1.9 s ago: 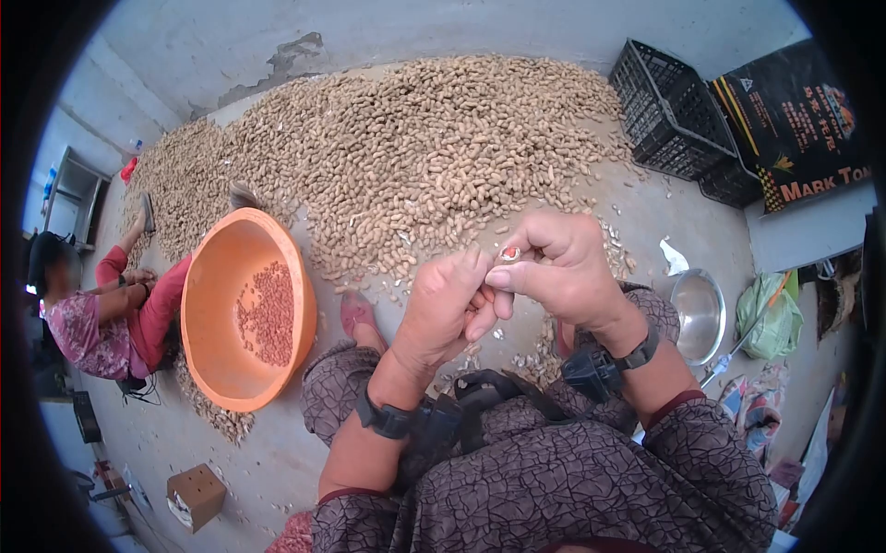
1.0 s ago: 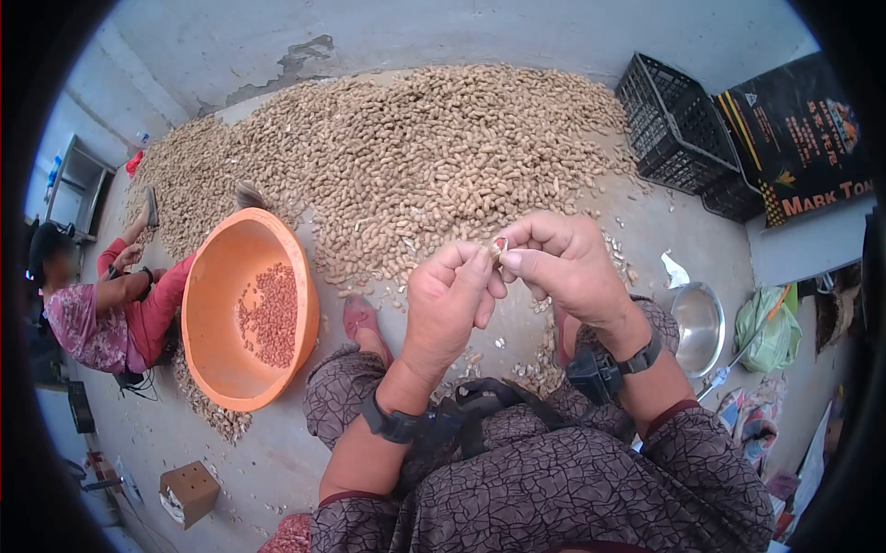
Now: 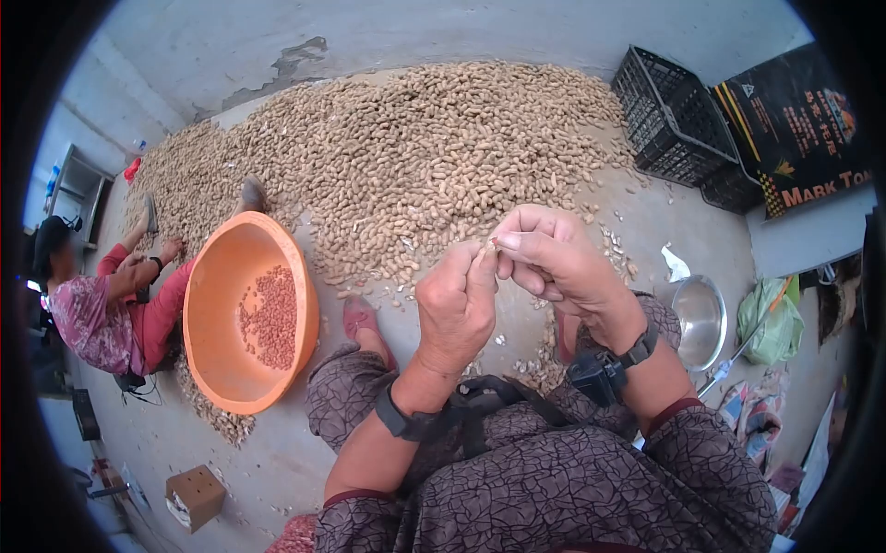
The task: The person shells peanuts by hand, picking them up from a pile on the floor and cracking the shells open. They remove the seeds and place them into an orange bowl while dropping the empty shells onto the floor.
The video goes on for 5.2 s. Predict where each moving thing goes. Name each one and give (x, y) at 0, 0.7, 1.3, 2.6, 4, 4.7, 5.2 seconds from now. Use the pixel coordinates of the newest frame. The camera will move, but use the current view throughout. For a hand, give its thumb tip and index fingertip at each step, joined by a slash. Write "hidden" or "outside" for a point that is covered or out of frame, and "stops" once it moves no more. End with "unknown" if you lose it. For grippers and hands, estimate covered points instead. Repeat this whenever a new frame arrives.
cracked peanut pod: (493, 243) (487, 252) (491, 237) (484, 258) (474, 237) (470, 237) (477, 249)
handful of red peanut seeds: hidden hidden hidden (474, 280) (245, 262) hidden hidden
left hand: (483, 252)/(490, 255) (473, 251)/(491, 278) (477, 240)/(501, 247) (458, 235)/(489, 250) (221, 237)/(244, 231) (479, 252)/(478, 233) (479, 262)/(480, 240)
right hand: (507, 236)/(507, 251) (499, 241)/(502, 255) (492, 245)/(493, 238) (496, 255)/(496, 256) (495, 232)/(482, 232) (492, 241)/(485, 234) (483, 237)/(487, 241)

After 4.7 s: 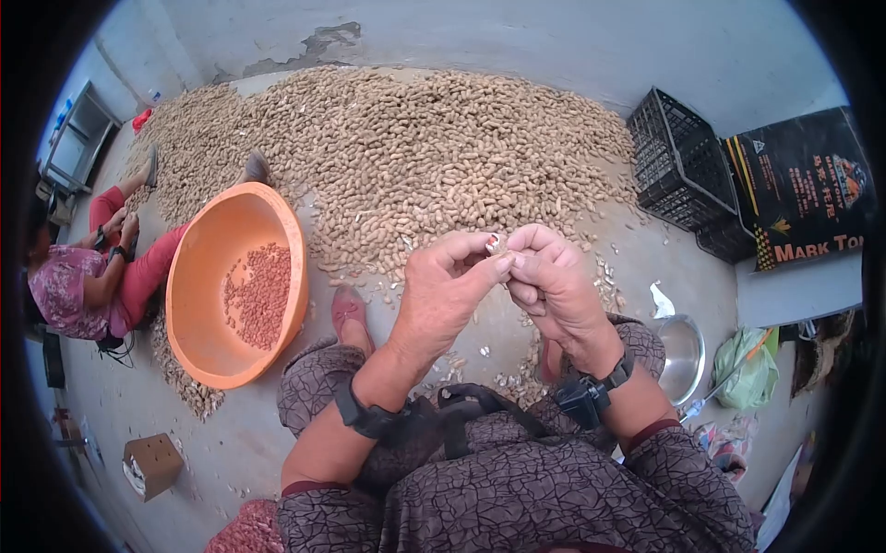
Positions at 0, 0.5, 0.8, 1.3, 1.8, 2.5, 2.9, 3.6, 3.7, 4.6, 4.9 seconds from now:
cracked peanut pod: (497, 245) (501, 257) (501, 246) (514, 256) (500, 255) (483, 253) (486, 244) (500, 245) stops
left hand: (504, 260)/(502, 242) (500, 270)/(504, 249) (496, 254)/(502, 229) (499, 259)/(515, 235) (513, 304)/(515, 293) (476, 236)/(493, 235) (474, 224)/(494, 224) (483, 236)/(502, 235) (483, 240)/(499, 233) (484, 248)/(503, 234) (490, 247)/(507, 236)
right hand: (519, 252)/(511, 244) (509, 247)/(511, 252) (515, 238)/(510, 247) (528, 257)/(515, 258) (526, 299)/(513, 297) (538, 271)/(524, 266) (506, 245)/(495, 249) (513, 250)/(515, 251) stops

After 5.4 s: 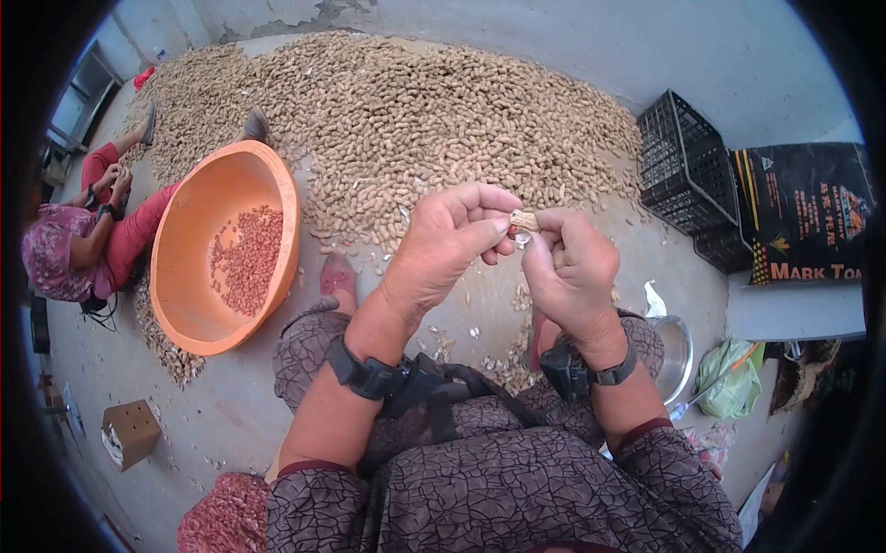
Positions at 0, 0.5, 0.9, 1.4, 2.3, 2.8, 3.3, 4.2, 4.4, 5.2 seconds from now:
cracked peanut pod: (523, 223) (531, 220) (531, 222) (526, 230) (520, 232) (517, 233) (510, 245) hidden hidden hidden
small bunch of red peanut seeds: hidden (513, 222) hidden hidden hidden hidden (482, 275) hidden hidden hidden
left hand: (507, 221)/(519, 204) (502, 218)/(516, 206) (507, 216)/(524, 211) (513, 225)/(504, 227) (511, 231)/(506, 239) (496, 213)/(507, 222) (499, 232)/(515, 253) (543, 273)/(550, 267) (522, 245)/(524, 234) (518, 236)/(534, 218)
right hand: (537, 237)/(540, 228) (545, 234)/(547, 228) (545, 228)/(534, 232) (518, 243)/(518, 238) (519, 246)/(514, 247) (532, 231)/(530, 236) (517, 252)/(524, 251) (548, 201)/(510, 232) (558, 200)/(527, 221) (535, 234)/(538, 191)

